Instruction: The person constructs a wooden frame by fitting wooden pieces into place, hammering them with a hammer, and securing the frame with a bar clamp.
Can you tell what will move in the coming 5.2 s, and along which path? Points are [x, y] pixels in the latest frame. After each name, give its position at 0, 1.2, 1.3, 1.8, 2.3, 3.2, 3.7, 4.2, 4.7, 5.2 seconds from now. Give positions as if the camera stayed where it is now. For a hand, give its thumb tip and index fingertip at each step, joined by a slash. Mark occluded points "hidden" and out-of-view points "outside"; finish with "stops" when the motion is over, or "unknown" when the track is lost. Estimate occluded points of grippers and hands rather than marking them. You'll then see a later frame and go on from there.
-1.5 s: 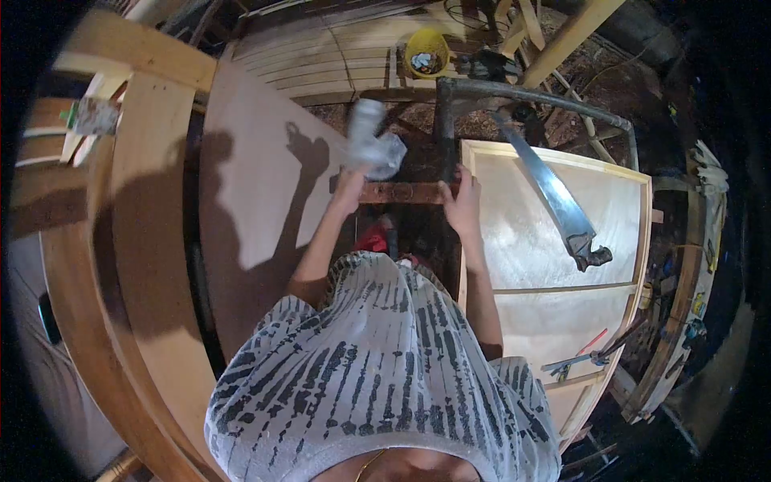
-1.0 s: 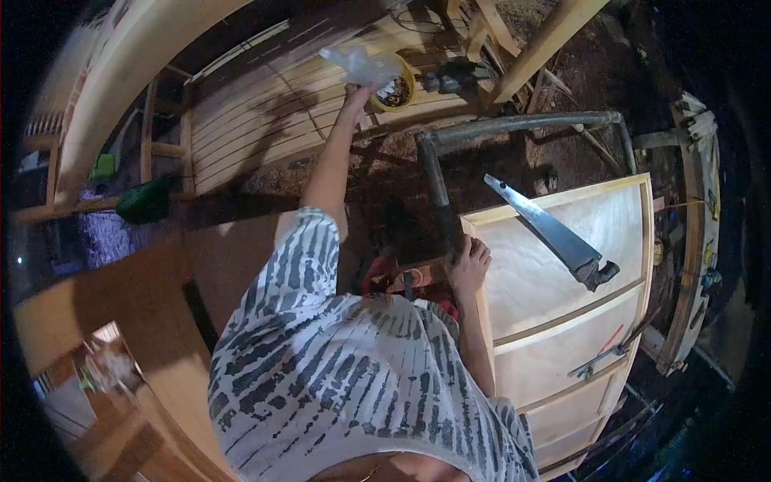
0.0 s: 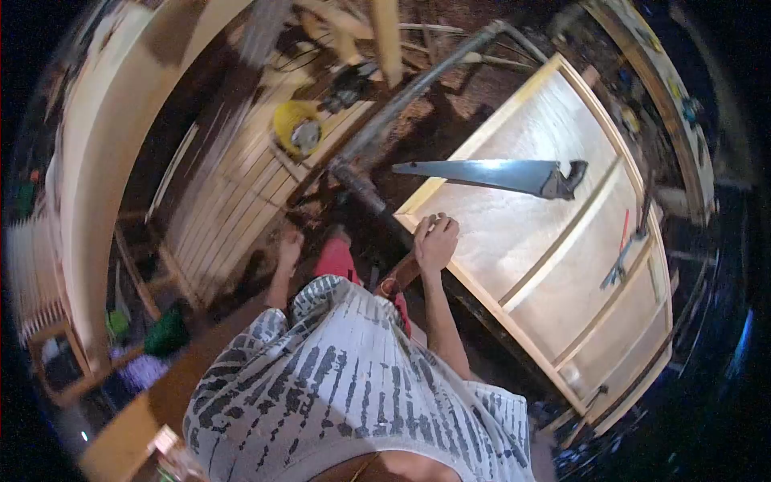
hand saw: [500, 176] [500, 176] [500, 176] [500, 176] [500, 176] [500, 176] [500, 176] [535, 173] [568, 134] [587, 134]
wooden frame with plywood panel: [560, 247] [560, 247] [560, 247] [560, 247] [569, 223] [579, 222] [571, 225] [592, 216] [604, 211] [606, 203]
left hand: [300, 237]/[300, 236] [317, 108]/[319, 105] [339, 93]/[341, 91] [487, 51]/[483, 54] [563, 74]/[545, 67] [550, 77]/[539, 72] [550, 76]/[536, 69] [554, 78]/[536, 72] [563, 69]/[548, 71] [563, 62]/[554, 65]
right hand: [429, 219]/[443, 215] [453, 192]/[450, 201] [451, 181]/[447, 188] [463, 165]/[456, 171] [478, 164]/[462, 168] [468, 161]/[452, 168] [478, 169]/[460, 169] [529, 137]/[511, 134] [574, 81]/[562, 84] [577, 71]/[568, 77]

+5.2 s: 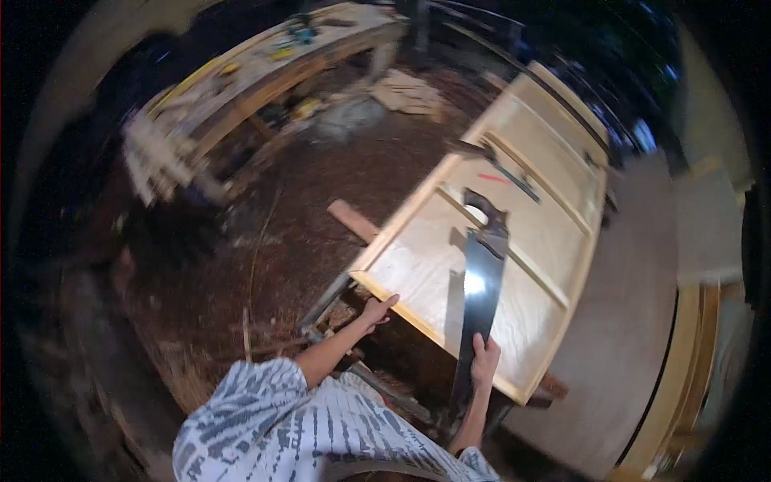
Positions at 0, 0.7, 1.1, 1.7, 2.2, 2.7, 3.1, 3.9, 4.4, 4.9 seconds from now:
hand saw: [481, 280] [310, 232] [189, 222] [218, 124] [166, 108] [180, 96] hidden hidden hidden hidden
wooden frame with plywood panel: [500, 223] [528, 224] stops
dark-handled claw hammer: [471, 149] [471, 149] [471, 149] [471, 149] [471, 149] [471, 149] [471, 149] [488, 144] [477, 73] [461, 153]
metal combination square: [518, 181] [518, 181] [518, 181] [518, 181] [518, 181] [518, 181] [518, 181] [518, 181] [507, 109] [458, 185]
red pencil: [492, 178] [492, 178] [492, 178] [492, 178] [492, 178] [492, 178] [492, 178] [530, 177] [499, 94] [466, 155]
left hand: [395, 297]/[391, 301] [219, 311]/[221, 317] [115, 226]/[107, 221] [154, 140]/[156, 146] [191, 102]/[195, 107] [235, 84]/[234, 92] [281, 64]/[274, 70] [485, 128]/[482, 133] [484, 75]/[485, 77] [455, 115]/[464, 124]
right hand: [476, 335]/[471, 335] [283, 263]/[285, 270] [172, 227]/[186, 228] [235, 101]/[237, 93] [322, 185]/[328, 188] [348, 145]/[350, 151] [490, 154]/[495, 167] [527, 163]/[526, 171] [511, 91]/[499, 95] [476, 139]/[474, 143]

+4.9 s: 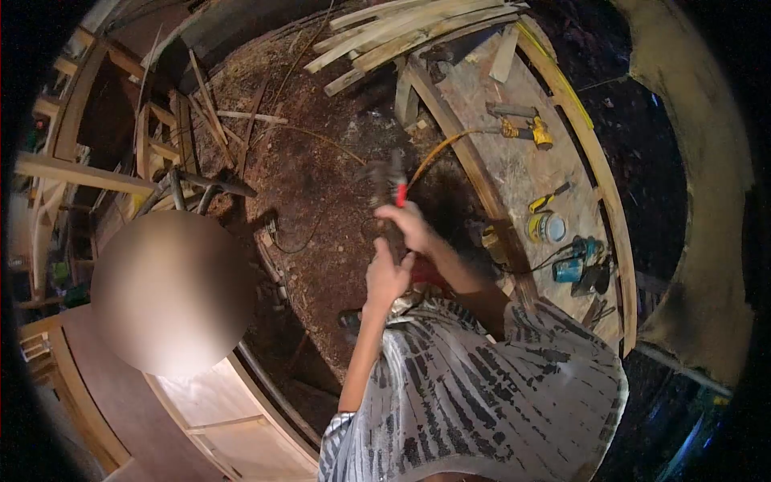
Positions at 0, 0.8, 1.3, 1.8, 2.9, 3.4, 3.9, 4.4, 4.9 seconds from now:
red pencil: [401, 195] [494, 97] hidden hidden hidden hidden hidden hidden hidden
long metal bar clamp: [377, 448] [377, 448] [377, 448] [377, 448] [377, 448] outside [403, 470] [347, 420] [324, 405]
left hand: [411, 256]/[387, 245] [362, 337]/[362, 341] [402, 346]/[407, 345] [432, 367]/[440, 358] [474, 414]/[475, 419] [458, 415]/[462, 420] [442, 425]/[448, 422] [463, 382]/[451, 383] [521, 376]/[518, 372]
right hand: [381, 214]/[379, 212] [418, 135]/[427, 133] [389, 222]/[387, 217] [310, 295]/[308, 292] [339, 410]/[322, 414] [317, 386]/[294, 391] [347, 439]/[332, 437] [353, 419]/[348, 405] [354, 426]/[348, 415]

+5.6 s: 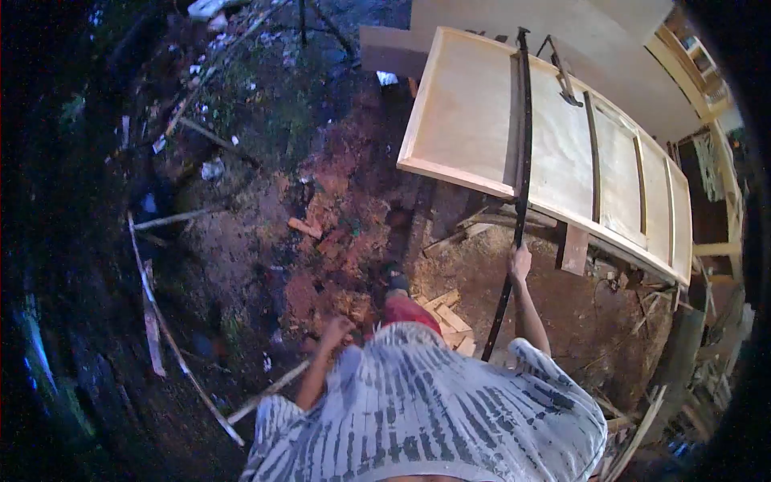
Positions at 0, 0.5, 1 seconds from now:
long metal bar clamp: [523, 199] [550, 172] [570, 191]
left hand: [354, 324]/[351, 324] [324, 274]/[324, 277] [370, 81]/[371, 84]
right hand: [516, 243]/[517, 245] [548, 287]/[551, 299] [569, 318]/[569, 330]

